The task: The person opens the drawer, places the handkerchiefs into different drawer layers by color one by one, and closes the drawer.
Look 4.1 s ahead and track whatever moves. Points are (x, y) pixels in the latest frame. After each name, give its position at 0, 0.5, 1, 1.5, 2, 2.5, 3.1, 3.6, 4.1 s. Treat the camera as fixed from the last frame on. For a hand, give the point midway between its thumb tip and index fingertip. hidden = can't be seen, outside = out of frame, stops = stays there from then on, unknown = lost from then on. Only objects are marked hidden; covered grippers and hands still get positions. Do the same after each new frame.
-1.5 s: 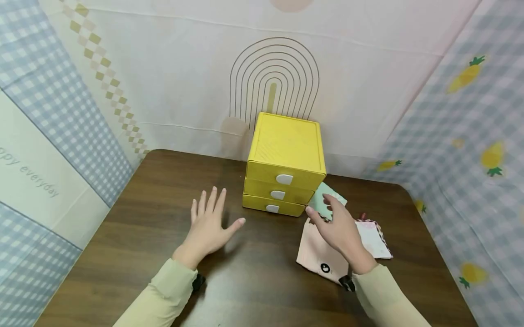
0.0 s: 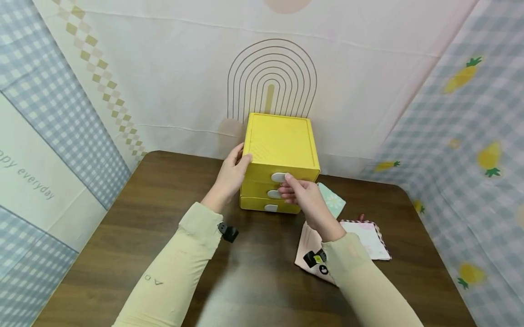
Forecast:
yellow drawer with white handle: (280, 175) (281, 176) (282, 176) (283, 177) (284, 176) (284, 186) (285, 195) stops
right hand: (285, 181) (285, 180) (284, 180) (286, 182) (286, 181) (287, 193) (288, 212) (290, 220) (312, 233)

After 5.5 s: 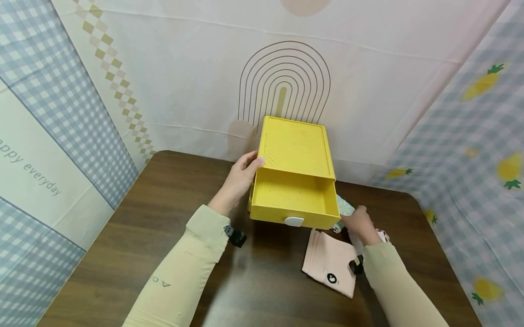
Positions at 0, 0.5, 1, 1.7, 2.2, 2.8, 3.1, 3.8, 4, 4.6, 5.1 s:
mint green daisy handkerchief: (345, 208) hidden hidden (345, 199) (351, 189) (359, 180) (366, 173) (369, 169) (358, 170) (329, 174) (309, 182)

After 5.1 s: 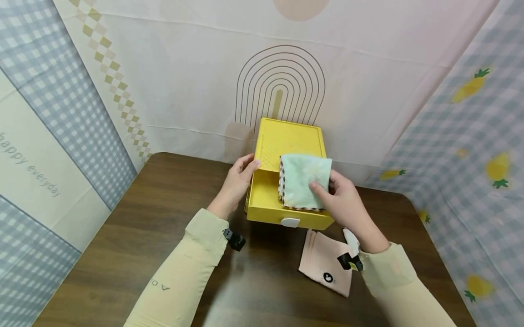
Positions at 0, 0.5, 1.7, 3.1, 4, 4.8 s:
mint green daisy handkerchief: (305, 182) (292, 189) (286, 192) (292, 189) stops
right hand: (313, 182) (305, 187) (305, 193) (311, 204) (297, 227) (295, 224)

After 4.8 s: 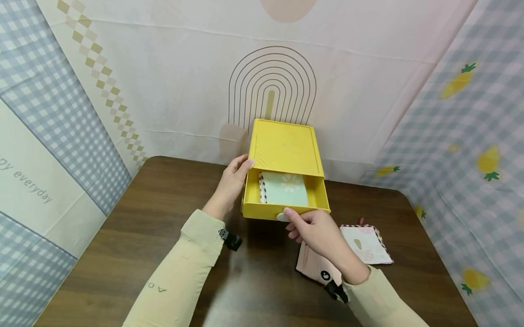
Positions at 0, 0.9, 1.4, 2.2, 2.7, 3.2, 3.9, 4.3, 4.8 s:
yellow drawer with white handle: (285, 209) (284, 207) (284, 196) (284, 186) (284, 186) (283, 189) (284, 182) stops
right hand: (289, 223) (288, 221) (288, 208) (288, 197) (287, 195) (287, 198) (286, 190) (285, 197) (278, 201)

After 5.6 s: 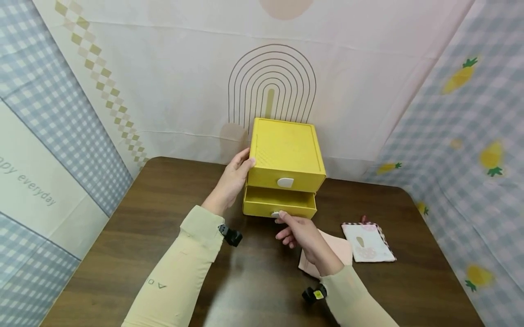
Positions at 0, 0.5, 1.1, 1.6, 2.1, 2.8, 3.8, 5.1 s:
yellow drawer with white handle: (279, 206) (278, 213) (274, 217) (269, 223) stops
pink handkerchief with black emblem: (338, 250) (338, 250) (338, 250) (338, 250) (338, 250) (338, 250) (324, 259) (345, 230)
right hand: (280, 218) (280, 233) (285, 243) (320, 245) (341, 250) (343, 259) (344, 261) (360, 225)

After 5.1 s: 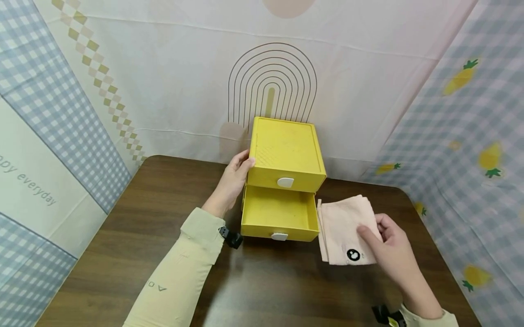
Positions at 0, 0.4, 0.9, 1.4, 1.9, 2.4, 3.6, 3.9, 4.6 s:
pink handkerchief with black emblem: (347, 231) (336, 228) (302, 211) (299, 213) (301, 214) (300, 215) (275, 209) (273, 209) (274, 213)
right hand: (361, 225) (342, 218) (316, 199) (319, 202) (318, 204) (314, 203) (296, 203) (292, 207) (294, 211)

